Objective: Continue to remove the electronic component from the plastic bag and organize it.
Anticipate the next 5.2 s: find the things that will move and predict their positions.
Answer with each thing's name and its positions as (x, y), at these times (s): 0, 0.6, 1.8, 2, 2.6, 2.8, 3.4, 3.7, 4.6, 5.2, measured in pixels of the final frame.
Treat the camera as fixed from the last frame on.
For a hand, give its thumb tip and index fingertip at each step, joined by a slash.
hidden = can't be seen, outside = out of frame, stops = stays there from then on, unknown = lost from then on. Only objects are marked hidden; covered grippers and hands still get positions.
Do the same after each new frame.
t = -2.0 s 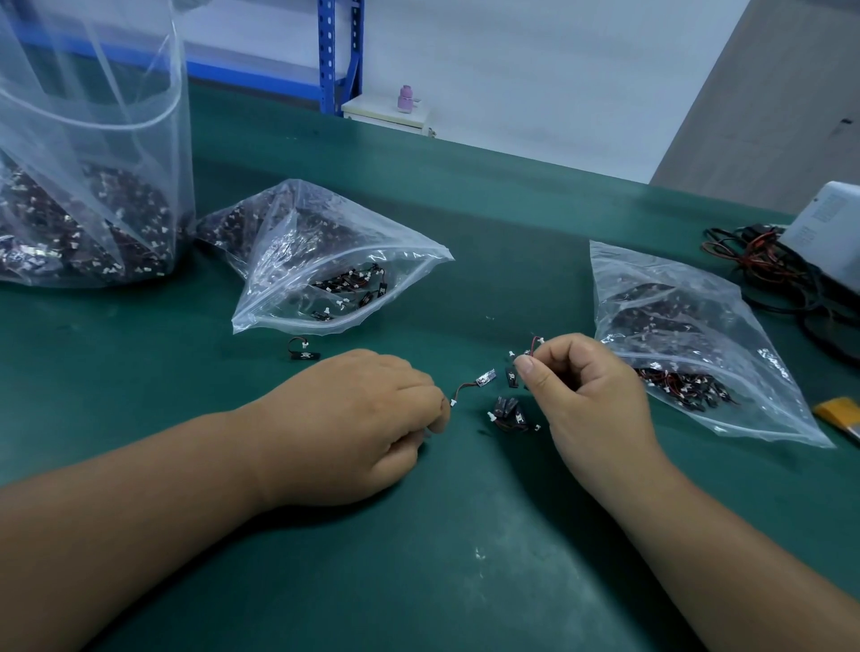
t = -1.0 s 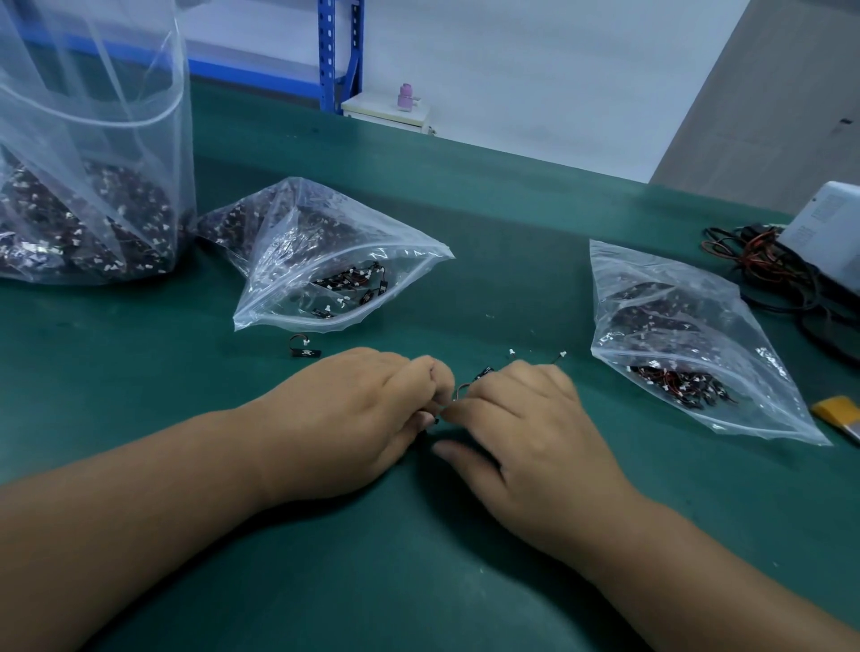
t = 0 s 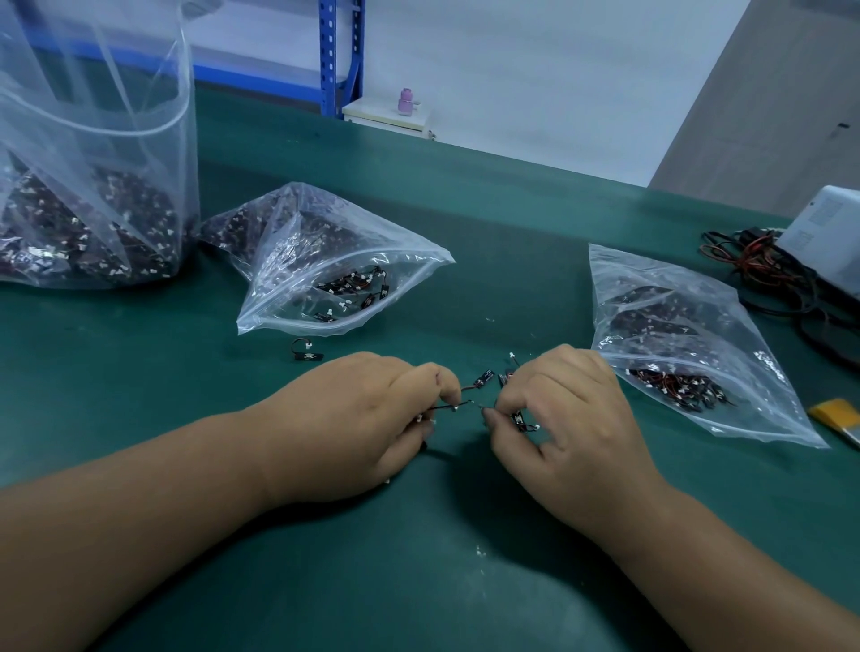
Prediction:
tangled bunch of wired components: (422, 417) (415, 411) (403, 425) (404, 432) (427, 409) (425, 405) (416, 416) (414, 423) (404, 419) (406, 420)
small black wired component: hidden hidden hidden hidden hidden hidden (457, 412) (490, 410) (536, 382) hidden
left hand: (436, 422)/(452, 399) (437, 424)/(454, 396) (418, 423)/(426, 421) (421, 423)/(430, 419) (436, 412)/(438, 408) (441, 413)/(435, 402) (448, 424)/(438, 416) (430, 420)/(431, 423) (437, 419)/(421, 427) (438, 421)/(422, 428)
right hand: (498, 395)/(515, 413) (521, 377)/(533, 393) (515, 365)/(519, 380) (435, 427)/(469, 425) (437, 415)/(448, 429) (436, 412)/(443, 431) (452, 411)/(463, 423) (502, 402)/(508, 417) (549, 358)/(551, 368) (488, 403)/(503, 329)

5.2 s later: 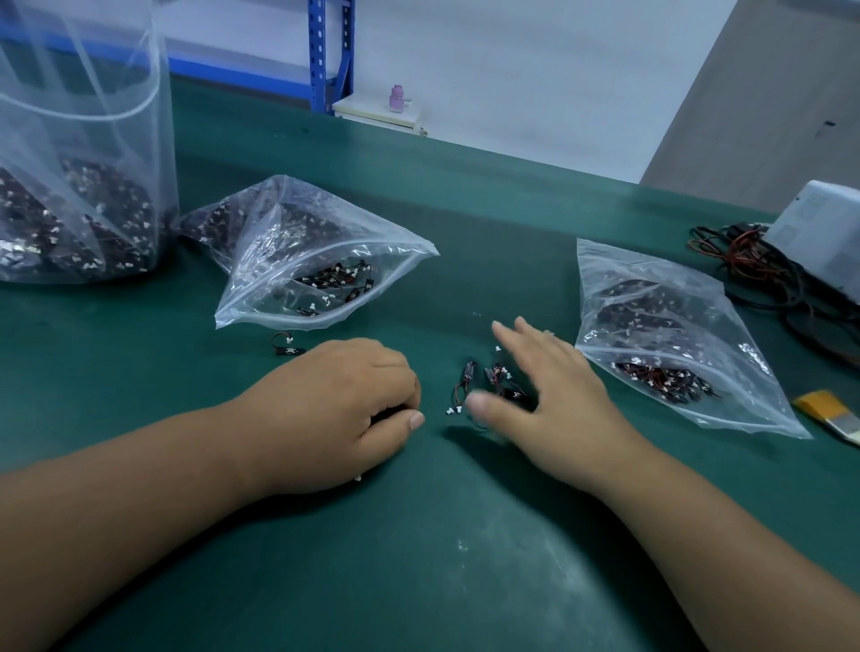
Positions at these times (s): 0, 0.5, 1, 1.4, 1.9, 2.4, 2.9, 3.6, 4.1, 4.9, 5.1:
tangled bunch of wired components: (387, 414) (388, 415) (387, 416) (387, 417) (387, 417) (389, 416) (389, 417) (393, 432) (416, 430) stops
small bunch of wired components: (500, 384) (490, 400) (524, 404) (530, 395) (554, 394) (652, 408) (707, 381) (632, 362) hidden hidden hidden
left hand: (420, 414)/(404, 422) (422, 416)/(406, 424) (422, 416)/(403, 426) (421, 416)/(402, 426) (421, 416)/(402, 426) (421, 417)/(405, 426) (421, 415)/(405, 425) (412, 447)/(429, 419) (424, 439)/(445, 403) (398, 435)/(458, 380) (409, 432)/(461, 368)
right hand: (471, 396)/(488, 322) (457, 402)/(452, 401) (490, 395)/(530, 408) (515, 386)/(528, 397) (527, 383)/(551, 386) (594, 391)/(610, 400) (675, 345)/(695, 347) (607, 357)/(612, 371) (431, 436)/(442, 425) (408, 442)/(409, 424) (402, 444)/(419, 429)

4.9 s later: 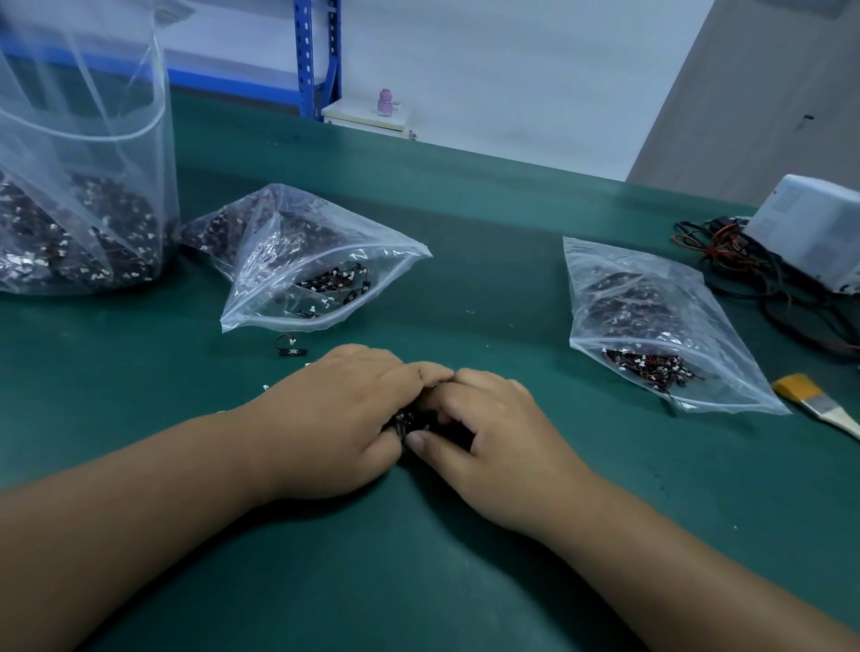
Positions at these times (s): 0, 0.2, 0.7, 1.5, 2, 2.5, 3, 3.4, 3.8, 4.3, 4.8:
small black wired component: hidden hidden hidden (458, 392) (479, 385) (493, 378) (501, 350) (469, 391) stops
small black wired component: hidden hidden hidden hidden (494, 410) (506, 398) (513, 382) (520, 362) (524, 355) (530, 346) hidden
left hand: (399, 426)/(454, 373) (409, 423)/(456, 362) (417, 424)/(459, 367) (413, 410)/(429, 403) (417, 415)/(432, 402) (422, 425)/(438, 399) (427, 435)/(433, 411) (423, 440)/(431, 417) (412, 433)/(411, 429) stops
right hand: (409, 432)/(409, 416) (403, 434)/(419, 420) (421, 424)/(438, 431) (472, 391)/(475, 405) (493, 381)/(492, 395) (505, 373)/(506, 389) (510, 348)/(516, 358) (497, 359)/(514, 358) (512, 352)/(522, 344) (544, 333)/(528, 315) (484, 391)/(469, 389)

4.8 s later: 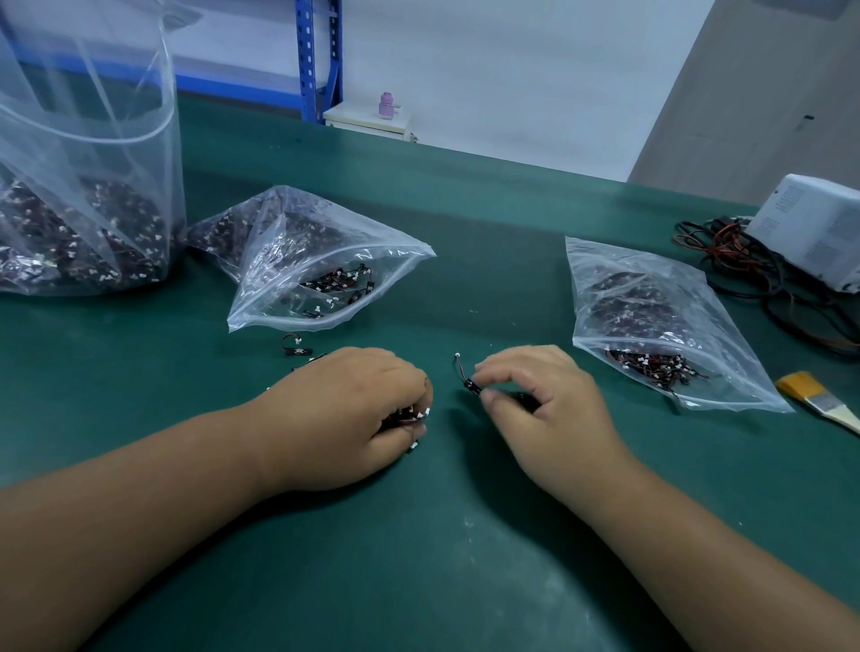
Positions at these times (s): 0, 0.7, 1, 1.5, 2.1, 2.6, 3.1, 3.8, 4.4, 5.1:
small black wired component: (473, 387) (462, 360) stops
small black wired component: hidden hidden hidden hidden (436, 415) (467, 397) (497, 337) (520, 355) (520, 375) hidden
left hand: (422, 428)/(410, 425) (409, 433)/(432, 414) (411, 432)/(426, 425) (425, 428)/(418, 428) (425, 423)/(424, 416) (416, 418)/(418, 413) (419, 423)/(418, 419) stops
right hand: (488, 389)/(474, 387) (451, 407)/(459, 370) (447, 412)/(444, 405) (417, 434)/(434, 427) (449, 416)/(455, 429) (502, 396)/(501, 412) (528, 348)/(527, 372) (559, 328)/(554, 353) (539, 338)/(534, 353) (506, 383)/(505, 392)

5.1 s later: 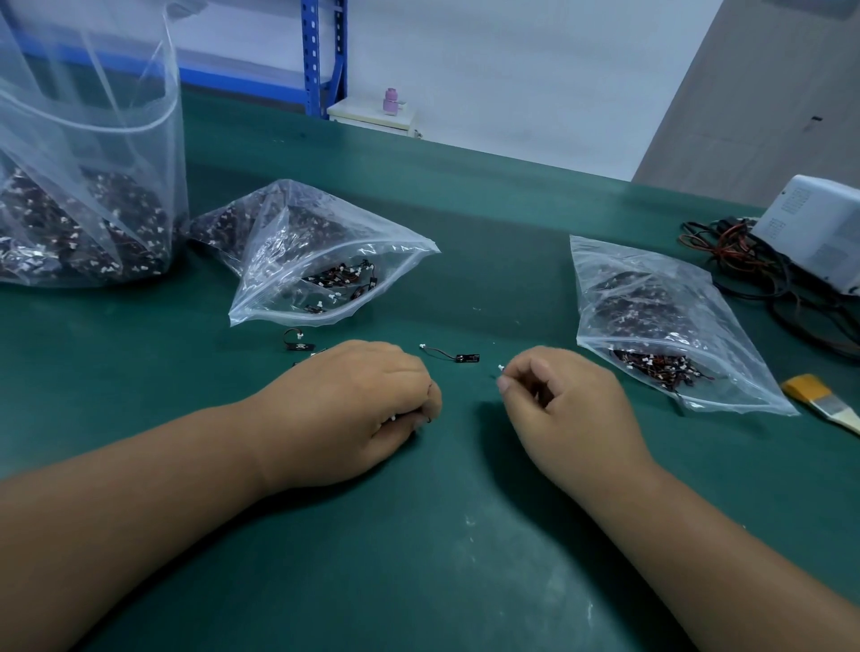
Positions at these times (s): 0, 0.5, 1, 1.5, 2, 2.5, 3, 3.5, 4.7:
small black wired component: hidden hidden (436, 420) (487, 337) (507, 345) (527, 352) stops
left hand: (414, 417)/(424, 421) (418, 414)/(429, 418) (418, 416)/(429, 417) (431, 431)/(428, 414) (427, 423)/(419, 396) (432, 426)/(429, 421) (436, 428)/(436, 418) (427, 422)/(433, 419) (405, 448)/(413, 409)
right hand: (508, 381)/(508, 390) (440, 421)/(445, 413) (438, 418)/(448, 427) (515, 358)/(519, 372) (479, 391)/(475, 387) (429, 429)/(441, 425) (456, 407)/(477, 425) (449, 412)/(472, 429) (463, 419)/(441, 428)

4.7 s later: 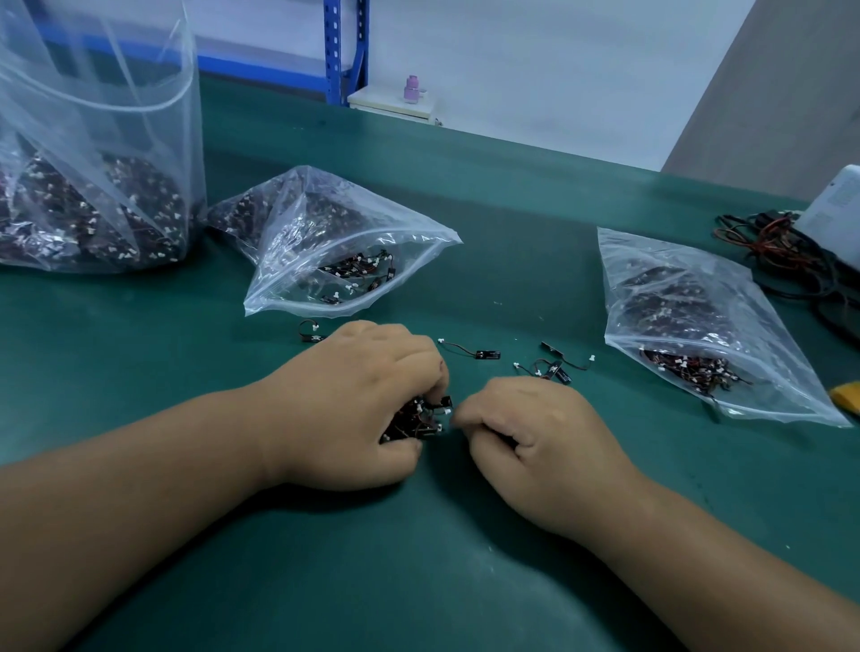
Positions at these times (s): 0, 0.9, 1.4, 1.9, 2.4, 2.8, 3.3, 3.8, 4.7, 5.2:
small black wired component: hidden (438, 422) (460, 406) (474, 383) (531, 352) (515, 350) (516, 377) (524, 366) (521, 362) (507, 392)
left hand: (422, 448)/(431, 407) (440, 435)/(445, 400) (446, 425)/(427, 420) (452, 430)/(432, 428) (449, 428)/(429, 429) (451, 428)/(431, 427) (450, 430)/(430, 429) (450, 429)/(430, 430) (452, 430)/(432, 428) (453, 421)/(431, 423)
right hand: (484, 420)/(460, 428) (438, 421)/(437, 431) (472, 400)/(474, 418) (511, 375)/(513, 395) (568, 347)/(570, 371) (550, 351)/(549, 362) (540, 363)/(550, 386) (538, 365)/(534, 379) (545, 364)/(532, 367) (512, 384)/(506, 383)

